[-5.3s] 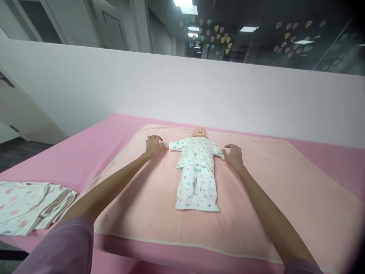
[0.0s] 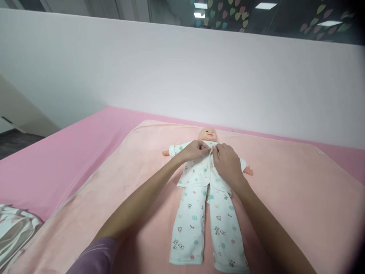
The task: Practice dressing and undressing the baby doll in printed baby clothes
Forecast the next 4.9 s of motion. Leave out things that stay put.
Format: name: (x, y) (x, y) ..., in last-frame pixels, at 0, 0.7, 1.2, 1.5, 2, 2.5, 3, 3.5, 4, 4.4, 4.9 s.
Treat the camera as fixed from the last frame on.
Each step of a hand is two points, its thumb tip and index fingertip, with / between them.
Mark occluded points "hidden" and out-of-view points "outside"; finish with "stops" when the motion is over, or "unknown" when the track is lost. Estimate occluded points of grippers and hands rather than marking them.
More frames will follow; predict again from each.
white baby pants with teal print: (208, 225) (208, 225) (208, 225) (208, 225) (208, 225) (211, 209) (211, 220) (213, 236) (216, 263) outside hidden
left hand: (212, 151)/(208, 153) (210, 144)/(203, 145) unknown
right hand: (216, 147)/(215, 153) (211, 143)/(214, 146) (215, 147)/(214, 145) (217, 189)/(216, 178) (261, 182)/(267, 189) (218, 159)/(222, 156) (217, 173)/(223, 165) (221, 224)/(223, 190) (232, 271)/(226, 205) (224, 271)/(238, 256) outside

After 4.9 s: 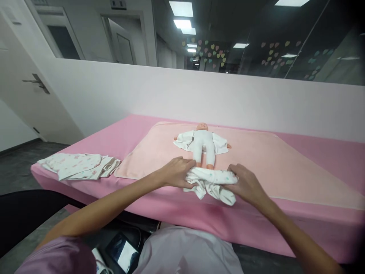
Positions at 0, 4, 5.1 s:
white baby shirt with teal print: (202, 142) (209, 146) (201, 152)
white baby pants with teal print: (210, 183) (103, 145) (103, 145)
left hand: (196, 186)/(191, 172) (189, 135)/(191, 136) (187, 138)/(187, 135)
right hand: (222, 181)/(232, 181) (159, 158)/(160, 156) (192, 136)/(194, 130)

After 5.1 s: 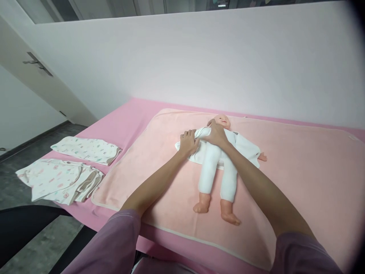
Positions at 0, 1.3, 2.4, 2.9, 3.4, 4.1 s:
baby doll: (220, 147) (225, 149) (221, 148) (212, 146) (209, 144) (216, 147)
white baby shirt with teal print: (217, 148) (222, 150) (219, 153) (223, 156) (225, 153) (216, 151)
left hand: (196, 139)/(196, 132) (229, 143)/(231, 138) (236, 145)/(234, 135) (224, 135)/(221, 126) (216, 130)/(215, 124) (201, 137)/(196, 133)
right hand: (204, 137)/(207, 126) (239, 143)/(235, 135) (242, 148)/(244, 140) (245, 155)/(251, 152) (245, 153)/(250, 147) (243, 144)/(246, 140)

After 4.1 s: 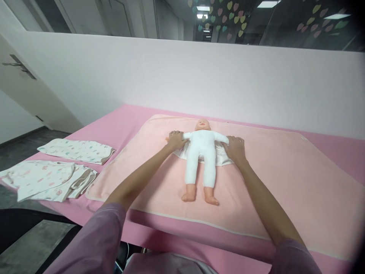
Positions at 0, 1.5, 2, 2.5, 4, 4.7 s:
baby doll: (202, 145) (307, 169) stops
white baby shirt with teal print: (202, 151) (202, 151) (204, 149) (203, 145) (204, 169) (209, 158)
left hand: (190, 138)/(186, 135) (258, 163)/(266, 153) (175, 146)/(167, 146) (198, 154)/(198, 148) (178, 146)/(173, 144) (202, 132)/(196, 132)
right hand: (223, 143)/(226, 140) (321, 155)/(328, 145) (237, 158)/(240, 162) (211, 155)/(212, 151) (233, 161)/(238, 162) (225, 137)/(230, 142)

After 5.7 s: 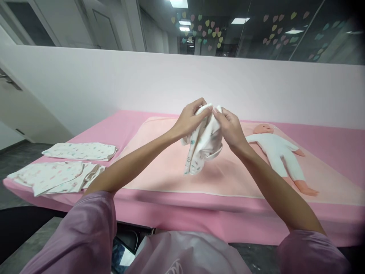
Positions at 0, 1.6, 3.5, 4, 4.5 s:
white baby shirt with teal print: (202, 139) (143, 142) (79, 150) stops
cream baby garment with pink print: (51, 177) (51, 177) hidden (58, 172) hidden
left hand: (213, 106)/(205, 114) (140, 129)/(151, 131) unknown
right hand: (214, 109)/(218, 122) (142, 145)/(148, 126) (147, 217)/(143, 221) (168, 215)/(168, 224) (182, 222)/(181, 230)

